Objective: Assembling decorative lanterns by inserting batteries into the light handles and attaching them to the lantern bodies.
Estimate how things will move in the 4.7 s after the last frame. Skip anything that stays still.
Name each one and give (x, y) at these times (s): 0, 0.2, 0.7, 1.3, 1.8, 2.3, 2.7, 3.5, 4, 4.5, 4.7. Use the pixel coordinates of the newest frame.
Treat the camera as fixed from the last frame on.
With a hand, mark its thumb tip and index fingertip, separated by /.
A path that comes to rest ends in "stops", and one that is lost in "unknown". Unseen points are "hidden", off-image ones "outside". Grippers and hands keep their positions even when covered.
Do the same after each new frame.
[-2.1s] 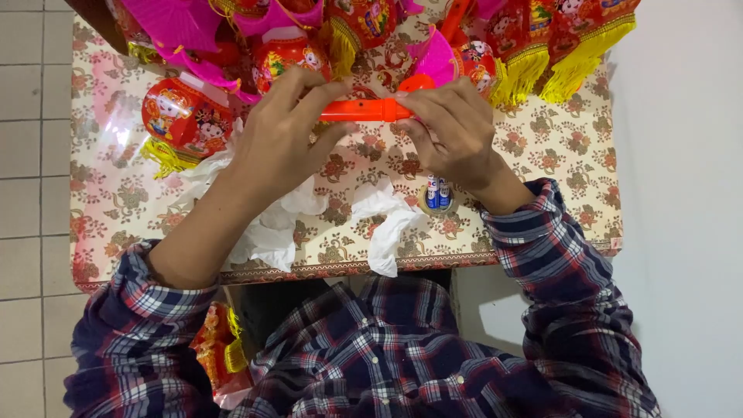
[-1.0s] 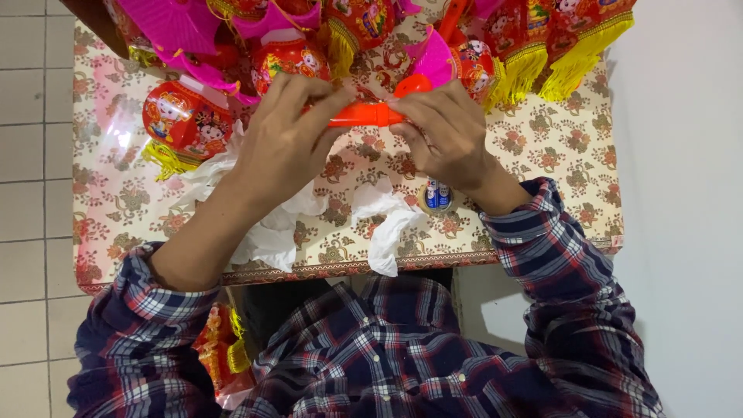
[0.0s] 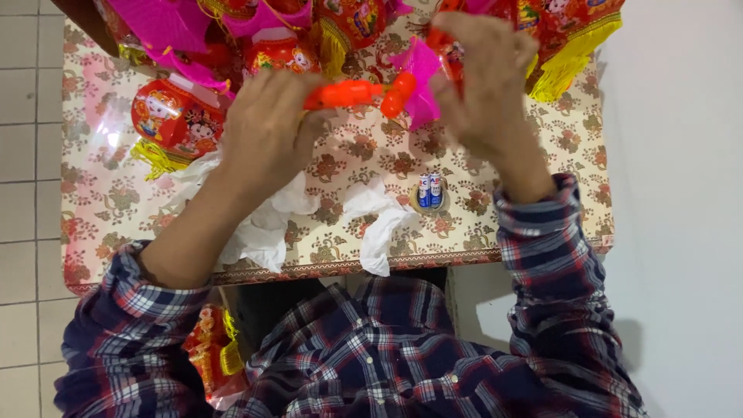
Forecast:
red lantern with pink roof and yellow tassel: (437, 77) (434, 84) (410, 79) hidden hidden hidden (345, 95) (365, 98) (343, 100) (360, 102) (335, 84)
orange-red lantern handle: (325, 98) (316, 84) (292, 77) hidden hidden hidden (258, 72) (283, 90) (261, 82) (282, 94) (262, 81)
crumpled white tissues: (267, 221) (267, 221) (267, 221) (267, 221) (206, 223) (281, 220) (405, 78) (432, 70) (417, 91) (430, 85) (385, 105)
left hand: (330, 103)/(322, 86) (319, 97)/(314, 69) (302, 111)/(309, 93) unknown
right hand: (437, 68)/(435, 23) (429, 98)/(429, 47) (404, 131)/(421, 49) (385, 261)/(343, 209) (236, 253)/(198, 184) (307, 210)/(281, 184) (416, 51)/(423, 30) (425, 81)/(430, 66) (402, 99)/(392, 75) (408, 102)/(422, 70) (395, 106)/(400, 76)

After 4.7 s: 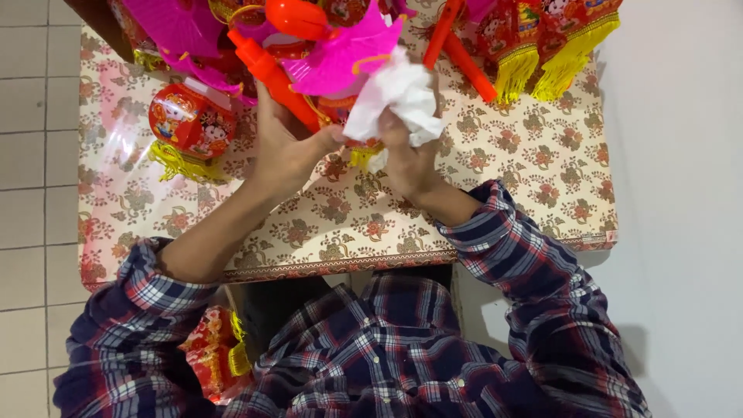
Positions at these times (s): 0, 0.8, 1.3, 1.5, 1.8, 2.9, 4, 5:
red lantern with pink roof and yellow tassel: (346, 84) (371, 104) (365, 88) (368, 86) (360, 91) (344, 82) (358, 92) (362, 96)
orange-red lantern handle: (276, 81) (300, 91) (282, 80) (284, 88) (280, 88) (284, 104) (307, 132) (308, 146)
crumpled white tissues: (397, 102) (484, 86) (429, 90) (444, 88) (437, 83) (415, 64) (426, 53) (449, 89)
left hand: (340, 145)/(290, 64) (344, 127)/(325, 79) (345, 117)/(303, 58) (336, 110)/(299, 63) (339, 139)/(303, 81) (335, 104)/(304, 46) (364, 120)/(327, 113) (335, 123)/(325, 134)
right hand: (405, 104)/(410, 76) (483, 126)/(472, 124) (418, 95)/(433, 55) (418, 104)/(432, 69) (426, 94)/(389, 92) (405, 57)/(429, 21) (414, 77)/(424, 30) (426, 97)/(438, 56)

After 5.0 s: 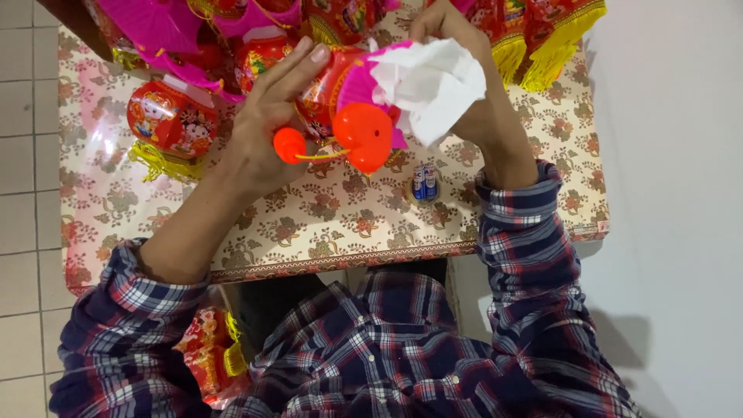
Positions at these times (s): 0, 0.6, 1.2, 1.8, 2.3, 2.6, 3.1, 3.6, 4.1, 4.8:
red lantern with pink roof and yellow tassel: (342, 93) (351, 91) (365, 124) (340, 71) (309, 47) (318, 64) (329, 79) (330, 83) (321, 71) (264, 32)
orange-red lantern handle: (289, 145) (281, 127) (315, 147) (274, 103) (252, 85) (266, 90) (262, 93) (262, 96) (250, 96) (149, 15)
crumpled white tissues: (430, 84) (448, 38) (412, 83) (505, 55) (339, 95) (344, 113) (444, 85) (446, 59) (457, 51) (377, 131)
left hand: (316, 121)/(306, 133) (342, 130)/(309, 121) (338, 153)/(328, 129) (333, 119)/(300, 71) (316, 102)/(269, 38) (319, 115)/(277, 68) (336, 125)/(285, 63) (332, 127)/(281, 52) (330, 117)/(270, 48) (193, 51)/(163, 17)
right hand: (405, 92)/(415, 50) (456, 54)/(428, 43) (396, 108)/(398, 93) (431, 77)/(447, 47) (343, 119)/(367, 61) (370, 88)/(382, 69) (408, 73)/(419, 80) (415, 67)/(425, 32) (425, 39)/(432, 14) (369, 86)/outside

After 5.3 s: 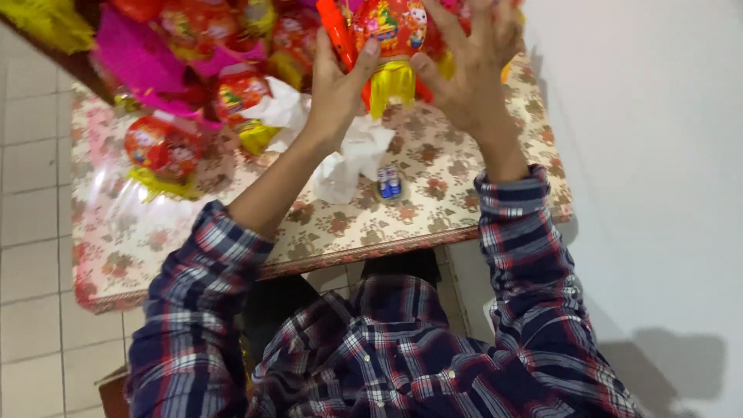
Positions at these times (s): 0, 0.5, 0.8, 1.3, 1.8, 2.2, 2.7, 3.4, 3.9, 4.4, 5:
red lantern with pink roof and yellow tassel: (390, 26) (414, 24) (420, 18) (404, 50) stops
orange-red lantern handle: (341, 41) (373, 21) (379, 14) (380, 55) (380, 87) stops
crumpled white tissues: (342, 149) (342, 149) (342, 149) (342, 149) (342, 149) (342, 149) (329, 163) (326, 118) stops
red lantern with pink roof and yellow tassel: (244, 93) (244, 93) (244, 93) (244, 93) (244, 93) (241, 93) (238, 92) (208, 55) (53, 71) (160, 196) (187, 164)
orange-red lantern handle: hidden hidden hidden hidden hidden hidden hidden hidden (250, 121) (331, 166) (330, 156)
orange-red handle cap: hidden hidden hidden hidden hidden hidden hidden hidden (207, 82) (304, 175) (303, 162)
left hand: (370, 43)/(351, 17) (415, 30)/(387, 52) (421, 22)/(371, 33) (370, 43)/(382, 49) (373, 75)/(369, 100) (255, 71)/(272, 81) (242, 140)/(243, 87) (169, 60)/outside outside/(23, 13) (95, 213)/(121, 159) (166, 181)/(176, 175)
right hand: (414, 55)/outside (481, 13)/outside (490, 11)/outside (490, 13)/outside (419, 61)/(415, 43) (382, 75)/(375, 53) (286, 139)/(279, 116) (259, 115)/(271, 33) (259, 136)/(260, 133) (331, 177)/(320, 167) (334, 140)/(331, 157)

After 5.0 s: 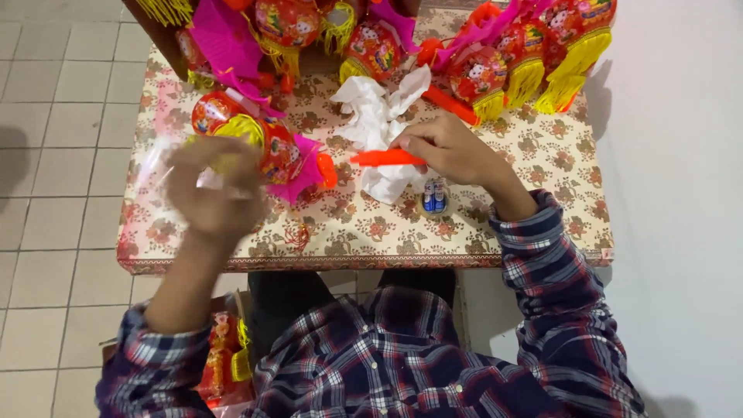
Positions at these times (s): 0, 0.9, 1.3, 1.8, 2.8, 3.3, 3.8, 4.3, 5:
red lantern with pink roof and yellow tassel: (269, 156) (269, 156) (269, 156) (269, 156) (269, 156) (269, 156) (269, 156) (303, 191) (272, 161)
orange-red lantern handle: (392, 158) (394, 145) (385, 143) (387, 141) (389, 137) (385, 137) (390, 130) (410, 113) (406, 120)
orange-red handle cap: (366, 159) (370, 143) (365, 143) (365, 141) (364, 139) (363, 138) (370, 132) (384, 112) (363, 107)
left hand: (243, 154)/(252, 150) (377, 153)/(368, 130) (376, 153)/(367, 133) (379, 152)/(370, 133) (378, 148)/(367, 132) (376, 145)/(365, 130) (385, 140)/(375, 121) (401, 121)/(389, 112) (370, 113)/(364, 111)
right hand: (401, 143)/(392, 159) (389, 141)/(389, 144) (387, 150)/(391, 133) (399, 133)/(400, 131) (393, 144)/(393, 127) (390, 143)/(389, 127) (393, 135)/(394, 117) (412, 119)/(418, 107) (411, 120)/(413, 117)

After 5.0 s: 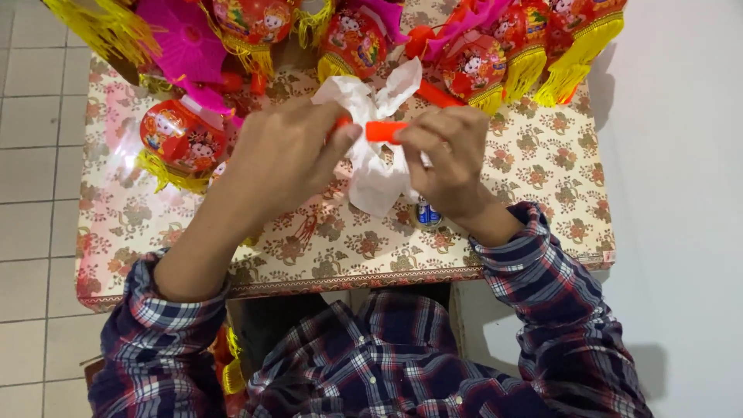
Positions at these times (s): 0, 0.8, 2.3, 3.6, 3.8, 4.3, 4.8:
orange-red lantern handle: (392, 132) (381, 158) (390, 167) (386, 155) (387, 156) (400, 113) (392, 121)
orange-red handle cap: (342, 122) (351, 163) hidden (347, 160) (356, 161) (346, 125) (353, 128)
pair of blue and white batteries: (428, 212) (428, 212) (431, 178) (393, 158) (390, 156) (381, 116) hidden
left hand: (351, 131)/(344, 126) (385, 168)/(381, 141) (397, 179)/(396, 153) (385, 168)/(367, 110) (391, 171)/(353, 91) (371, 138)/(360, 104) (378, 141)/(362, 117)
right hand: (398, 132)/(401, 130) (419, 173)/(420, 162) (434, 195)/(452, 158) (387, 184)/(387, 125) (392, 163)/(388, 137) (396, 126)/(383, 103) (381, 128)/(383, 114)

